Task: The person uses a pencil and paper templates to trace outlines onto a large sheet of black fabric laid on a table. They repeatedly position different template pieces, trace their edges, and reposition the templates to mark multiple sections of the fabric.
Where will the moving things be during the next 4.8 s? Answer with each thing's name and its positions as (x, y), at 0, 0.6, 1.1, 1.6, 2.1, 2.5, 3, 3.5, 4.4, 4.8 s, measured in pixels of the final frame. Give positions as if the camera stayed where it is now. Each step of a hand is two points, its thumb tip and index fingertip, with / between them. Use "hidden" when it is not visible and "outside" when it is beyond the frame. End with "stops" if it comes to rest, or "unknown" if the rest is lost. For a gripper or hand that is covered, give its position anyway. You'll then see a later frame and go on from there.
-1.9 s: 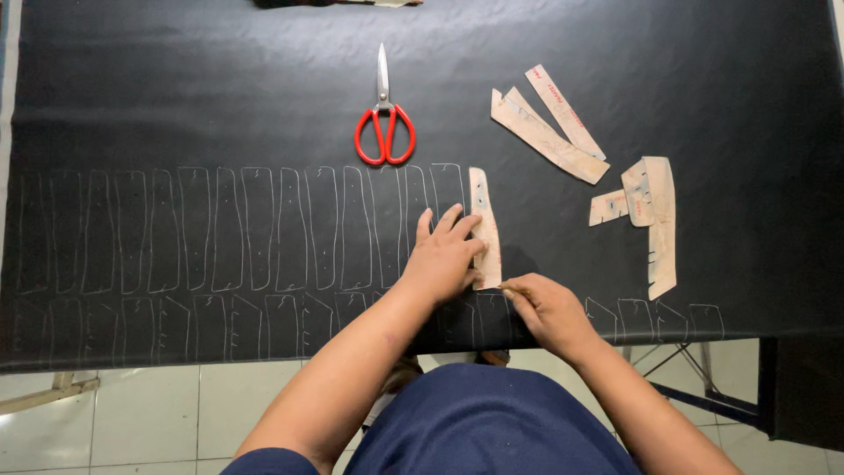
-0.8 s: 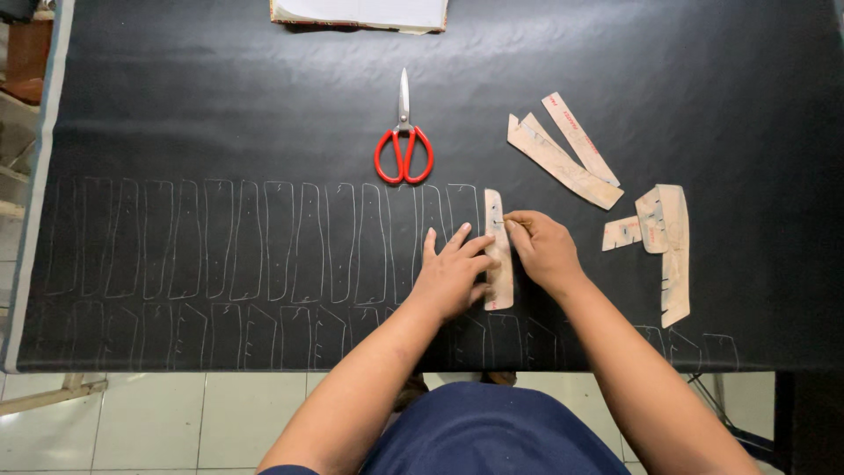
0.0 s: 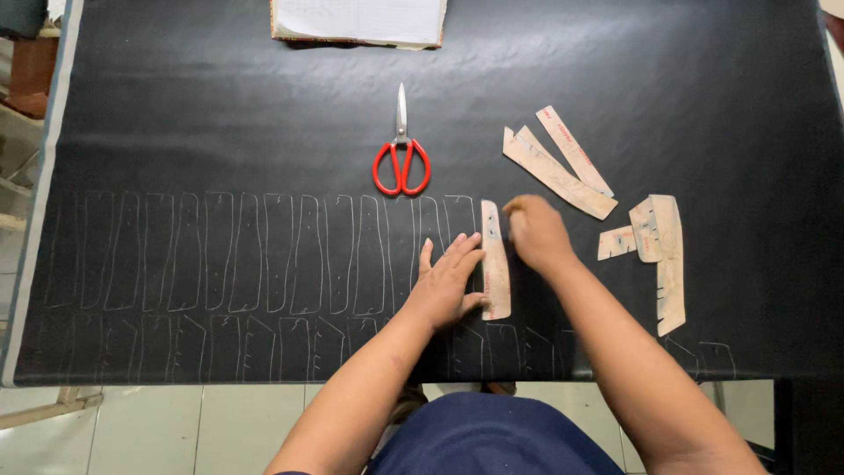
tapered paper template with two holes: (494, 260) (547, 225) (523, 258) stops
short pencil: (516, 232) (536, 251) (552, 266) (551, 271) (551, 270) (548, 271) (544, 266) (519, 254) (508, 195) (513, 196)
left hand: (484, 301)/(482, 252) (484, 303)/(481, 245) (518, 308)/(509, 248) (517, 305)/(509, 249) (517, 302)/(509, 248) (517, 304)/(509, 250) (518, 302)/(526, 280) (526, 296)/(518, 266) (527, 298)/(525, 278) (528, 301)/(525, 284)
right hand: (518, 211)/(509, 211) (568, 218)/(555, 214) (532, 274)/(541, 258) (531, 281)/(537, 259) (531, 281)/(536, 258) (530, 283)/(536, 259) (531, 280)/(535, 261) (521, 251)/(522, 252) (507, 193)/(508, 192) (513, 197)/(513, 193)

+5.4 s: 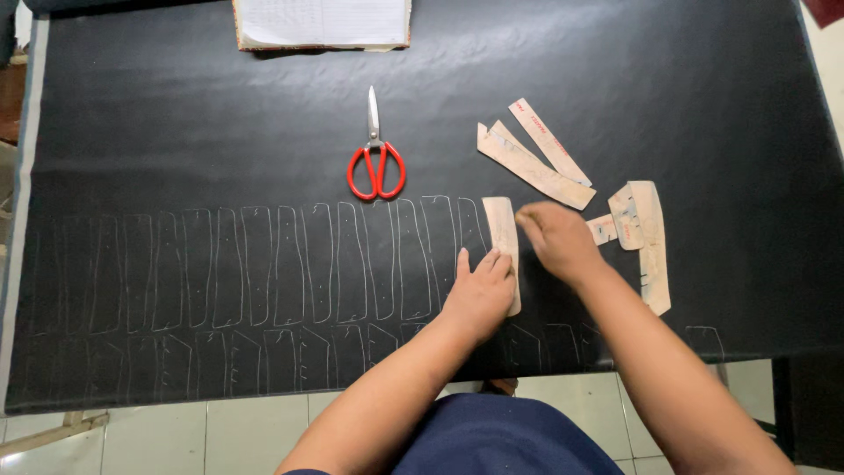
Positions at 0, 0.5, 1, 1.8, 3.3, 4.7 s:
tapered paper template with two holes: (505, 253) (506, 254) (505, 254) (505, 256) (477, 239) (538, 259)
short pencil: (520, 218) (528, 305) (518, 320) (516, 272) hidden (567, 276)
long curved notched paper template: (653, 248) (653, 248) (653, 248) (653, 248) (692, 231) (700, 241)
pair of small notched paper templates: (617, 222) (617, 222) (617, 222) (617, 222) (657, 208) (674, 203)
left hand: (499, 294)/(506, 277) (499, 294)/(508, 278) (502, 296)/(505, 276) (492, 270)/(502, 266) (473, 275)/(454, 252) (527, 298)/(525, 251)
right hand: (521, 217)/(522, 214) (531, 310)/(531, 303) (520, 325)/(520, 317) (520, 275)/(520, 270) (612, 250)/(615, 228) (553, 284)/(552, 264)

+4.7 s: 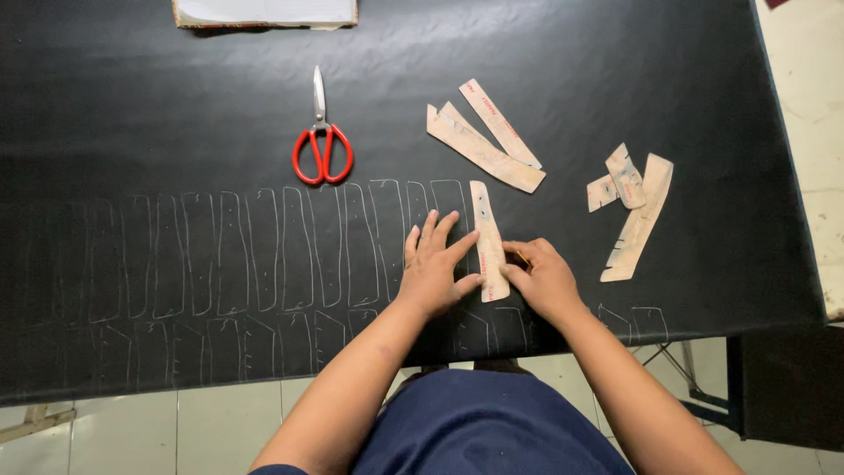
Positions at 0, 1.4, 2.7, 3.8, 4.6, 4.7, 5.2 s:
short pencil: (518, 259) (529, 272) (482, 241) (475, 179) (520, 288) (521, 292) (513, 303)
left hand: (478, 281)/(476, 234) (480, 286)/(476, 251) (497, 286)/(489, 247) (501, 277)/(496, 260) (487, 279)/(493, 254) (486, 272)/(494, 248) (491, 285)/(490, 242)
right hand: (504, 267)/(504, 247) (509, 280)/(504, 251) (482, 236)/(487, 239) (476, 177)/(478, 177) (524, 291)/(525, 286) (524, 297)/(526, 289) (516, 311)/(516, 303)

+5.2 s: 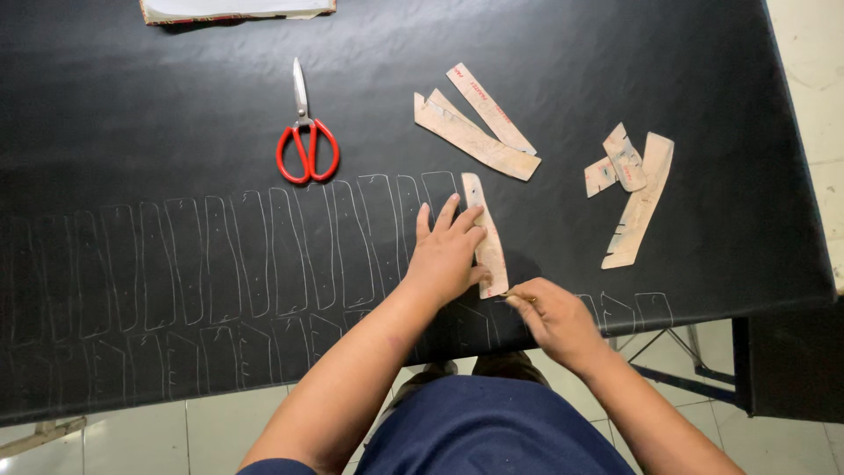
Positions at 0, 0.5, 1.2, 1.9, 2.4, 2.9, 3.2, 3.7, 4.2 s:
tapered paper template with two holes: (487, 236) (486, 236) (488, 236) (486, 234) (485, 233) (443, 225) (443, 220) (537, 247) (516, 230)
short pencil: (508, 296) (491, 304) (493, 205) (488, 192) (492, 164) (525, 192) (543, 208) (571, 233) (547, 241)
bunch of long paper templates with red print: (477, 127) (477, 127) (477, 127) (477, 127) (473, 122) (563, 70) stops
left hand: (485, 277)/(482, 233) (480, 264)/(483, 236) (477, 257)/(483, 234) (477, 255)/(482, 234) (482, 254)/(479, 231) (467, 264)/(431, 237) (459, 258)/(437, 242) (510, 237)/(509, 237) (515, 269)/(500, 218)
right hand: (511, 303)/(511, 295) (494, 309)/(493, 299) (504, 206)/(505, 202) (491, 191)/(491, 188) (498, 173)/(489, 161) (552, 141)/(553, 115) (545, 223)/(541, 212) (551, 242)/(541, 249) (532, 240)/(529, 237)

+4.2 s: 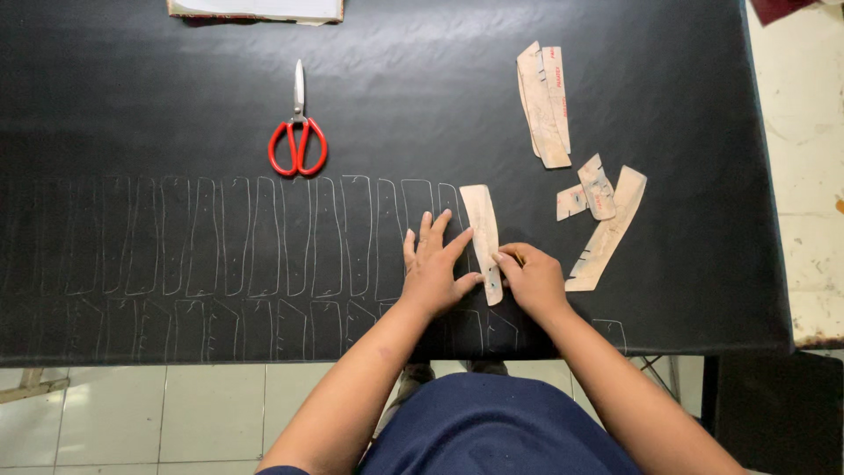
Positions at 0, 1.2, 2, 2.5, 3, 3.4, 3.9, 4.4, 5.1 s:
short pencil: (514, 259) (517, 266) (488, 227) (470, 221) (467, 174) (497, 180) (505, 265) (505, 297) (488, 271)
left hand: (479, 281)/(470, 231) (480, 278)/(472, 229) (497, 278)/(485, 239) (492, 277)/(485, 251) (496, 274)/(491, 258) (492, 275)/(488, 261) (482, 273)/(487, 252) (479, 276)/(485, 253) (481, 251)/(488, 246)
right hand: (499, 256)/(499, 253) (501, 272)/(499, 247) (493, 223)/(491, 218) (470, 219)/(476, 220) (466, 170)/(469, 169) (496, 175)/(500, 174) (507, 269)/(510, 263) (506, 301)/(507, 296) (486, 276)/(490, 273)

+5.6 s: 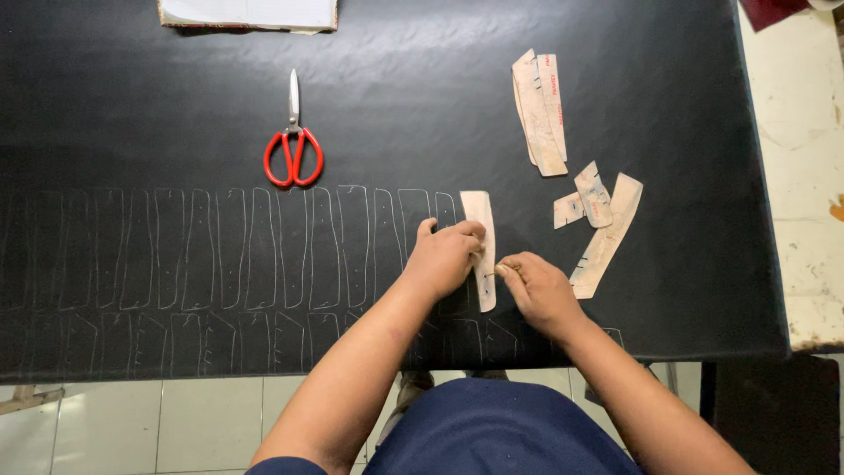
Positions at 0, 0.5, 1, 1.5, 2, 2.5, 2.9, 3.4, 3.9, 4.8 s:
tapered paper template with two holes: (483, 249) (481, 249) (483, 249) (442, 220) (518, 253) stops
short pencil: (497, 272) (499, 283) (527, 271) (535, 275) (542, 279) (548, 282) (548, 283) (546, 283) (544, 281) (503, 208)
long curved notched paper template: (607, 237) (607, 237) (607, 237) (637, 224) stops
left hand: (470, 256)/(480, 254) (474, 259)/(478, 257) (500, 281)/(487, 242) (436, 250)/(420, 231) (495, 266)/(495, 228) (504, 302)/(502, 260) (504, 299)/(503, 258) (506, 299)/(503, 259) (505, 299)/(513, 275) (516, 298)/(514, 289)
right hand: (501, 270)/(501, 265) (501, 286)/(500, 281) (526, 273)/(523, 269) (586, 261)/(594, 235) (528, 275)/(525, 278) (529, 284)/(531, 270) (531, 287)/(529, 268) (530, 288)/(529, 267) (532, 287)/(531, 267) (502, 206)/(506, 202)

